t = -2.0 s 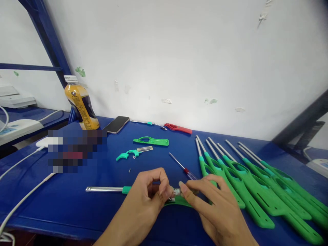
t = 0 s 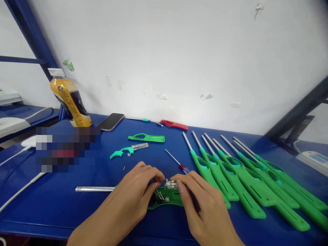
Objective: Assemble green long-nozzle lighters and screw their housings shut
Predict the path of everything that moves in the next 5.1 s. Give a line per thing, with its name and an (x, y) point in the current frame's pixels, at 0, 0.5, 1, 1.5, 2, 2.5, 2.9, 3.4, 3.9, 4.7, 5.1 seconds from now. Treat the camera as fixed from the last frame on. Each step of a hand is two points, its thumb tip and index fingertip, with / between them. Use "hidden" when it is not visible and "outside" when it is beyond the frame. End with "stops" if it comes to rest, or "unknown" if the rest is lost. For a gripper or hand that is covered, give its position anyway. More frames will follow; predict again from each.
open green long-nozzle lighter: (160, 196) (160, 197) (159, 197) (158, 197) (159, 196) (160, 196) (161, 195) (159, 195) (153, 191) (152, 195) (151, 195)
clear plastic gas tank: (175, 184) (174, 185) (174, 184) (172, 184) (172, 182) (175, 181) (175, 182) (179, 184) (172, 184) (169, 187) (167, 189)
left hand: (155, 179)/(163, 187) (159, 180)/(164, 191) (157, 179)/(165, 191) (155, 178)/(162, 186) (155, 175)/(161, 186) (157, 174)/(161, 183) (154, 174)/(161, 185) (146, 203)/(157, 177) (137, 194)/(149, 188) (142, 180)/(150, 192) (142, 180)/(149, 193)
right hand: (181, 185)/(169, 181) (180, 186)/(169, 181) (179, 184)/(168, 182) (176, 188)/(166, 181) (179, 185)/(168, 178) (182, 183)/(171, 175) (181, 186)/(170, 177) (185, 177)/(177, 184) (174, 181)/(169, 181) (173, 182)/(168, 186) (174, 182)/(168, 187)

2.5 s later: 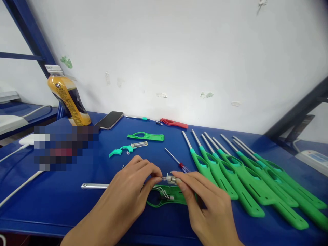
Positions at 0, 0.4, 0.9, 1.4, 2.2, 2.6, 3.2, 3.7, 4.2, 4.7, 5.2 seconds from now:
open green long-nozzle lighter: (159, 195) (160, 194) (159, 193) (152, 189) (151, 193) (150, 193) (150, 192) (151, 193) (153, 194) stops
clear plastic gas tank: (174, 180) (175, 181) (178, 182) (171, 183) (168, 185) (167, 187) (166, 187) (165, 190) stops
left hand: (157, 173)/(160, 182) (153, 172)/(161, 184) (145, 201)/(156, 176) (136, 192)/(149, 186) (141, 178)/(149, 190) (142, 179)/(148, 191) (138, 179)/(149, 191) (139, 179)/(150, 190) (140, 196)/(157, 195) (138, 199)/(158, 195) (136, 200)/(160, 190)
right hand: (181, 182)/(171, 174) (180, 185)/(169, 176) (184, 176)/(176, 183) (173, 179)/(168, 180) (173, 181)/(167, 184) (173, 180)/(167, 186) (175, 182)/(168, 191) (172, 187)/(168, 195) (171, 188)/(171, 201) stops

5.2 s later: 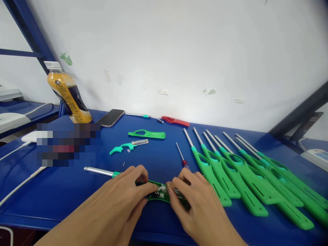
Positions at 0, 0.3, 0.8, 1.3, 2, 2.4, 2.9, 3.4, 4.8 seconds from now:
clear plastic gas tank: (166, 189) (166, 190) (166, 189) (166, 189) (167, 193) (168, 195) (169, 195) (169, 195) (173, 192)
teal plastic trigger: (116, 150) (116, 150) (116, 150) (116, 150) (116, 149) (135, 187) (146, 192) stops
left hand: (136, 197)/(161, 188) (137, 200)/(158, 190) (132, 204)/(158, 193) (133, 164)/(144, 161) (113, 150)/(120, 147) (128, 182)/(138, 187) (132, 181)/(147, 190) (127, 188)/(150, 187) (135, 179)/(146, 195)
right hand: (172, 185)/(173, 199) (171, 185)/(173, 199) (171, 185)/(174, 198) (172, 185)/(170, 196) (162, 193)/(161, 191) (162, 195)/(161, 194) (161, 194)/(160, 193) (161, 196)/(161, 193) (163, 198)/(157, 199)

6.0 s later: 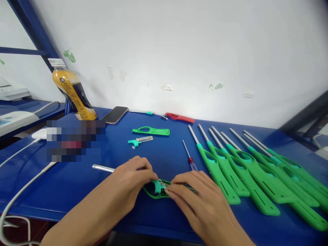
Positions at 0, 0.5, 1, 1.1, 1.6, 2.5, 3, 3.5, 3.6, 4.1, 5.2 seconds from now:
left hand: (144, 174)/(159, 185) (143, 172)/(157, 184) (142, 174)/(158, 186) (141, 174)/(158, 186) (139, 174)/(155, 184) (147, 176)/(152, 188) (141, 177)/(156, 189) (140, 179)/(157, 191) (140, 178)/(157, 190) (143, 178)/(157, 187) (142, 179)/(159, 186)
right hand: (172, 188)/(168, 194) (172, 189)/(168, 194) (172, 190)/(168, 195) (172, 189)/(168, 195) (173, 189)/(168, 194) (172, 188)/(170, 195) (170, 191)/(170, 196) (170, 190)/(173, 193) (170, 190)/(172, 192) (172, 186)/(173, 193) (172, 187)/(175, 192)

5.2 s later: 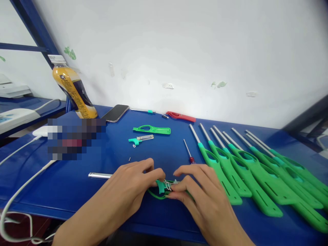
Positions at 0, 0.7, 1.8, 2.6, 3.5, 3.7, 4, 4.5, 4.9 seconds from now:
open green long-nozzle lighter: (159, 189) (159, 189) (159, 196) (159, 198) (160, 197) (160, 197) (160, 199) stops
clear plastic gas tank: (177, 182) hidden (178, 184) (186, 180) stops
teal plastic trigger: (161, 186) (161, 186) (162, 191) (162, 195) (164, 193) (164, 194) (164, 196) (163, 197) (165, 199)
left hand: (142, 178)/(159, 185) (143, 177)/(159, 185) (146, 179)/(165, 191) (148, 181)/(165, 194) (145, 179)/(167, 187) (143, 181)/(164, 190) (146, 178)/(164, 193) (149, 182)/(163, 195) (148, 183)/(164, 198)
right hand: (173, 187)/(176, 191) (171, 184)/(176, 190) (173, 192)/(172, 200) (173, 201)/(176, 208) (176, 199)/(176, 209) (176, 199)/(176, 209) (176, 199)/(177, 210) (174, 199)/(177, 212) (177, 201)/(179, 214)

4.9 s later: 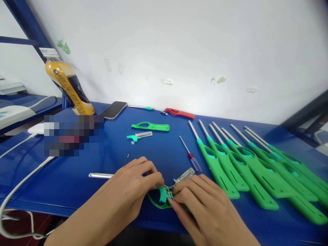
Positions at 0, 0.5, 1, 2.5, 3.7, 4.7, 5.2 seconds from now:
left hand: (146, 179)/(162, 194) (144, 178)/(164, 194) (147, 180)/(163, 194) (144, 190)/(158, 200) (136, 190)/(158, 200) (151, 192)/(161, 202) (143, 192)/(159, 201)
right hand: (175, 196)/(177, 209) (176, 196)/(175, 207) (175, 196)/(175, 208) (176, 201)/(178, 211) (172, 204)/(178, 215) (177, 202)/(178, 213) (178, 201)/(177, 211)

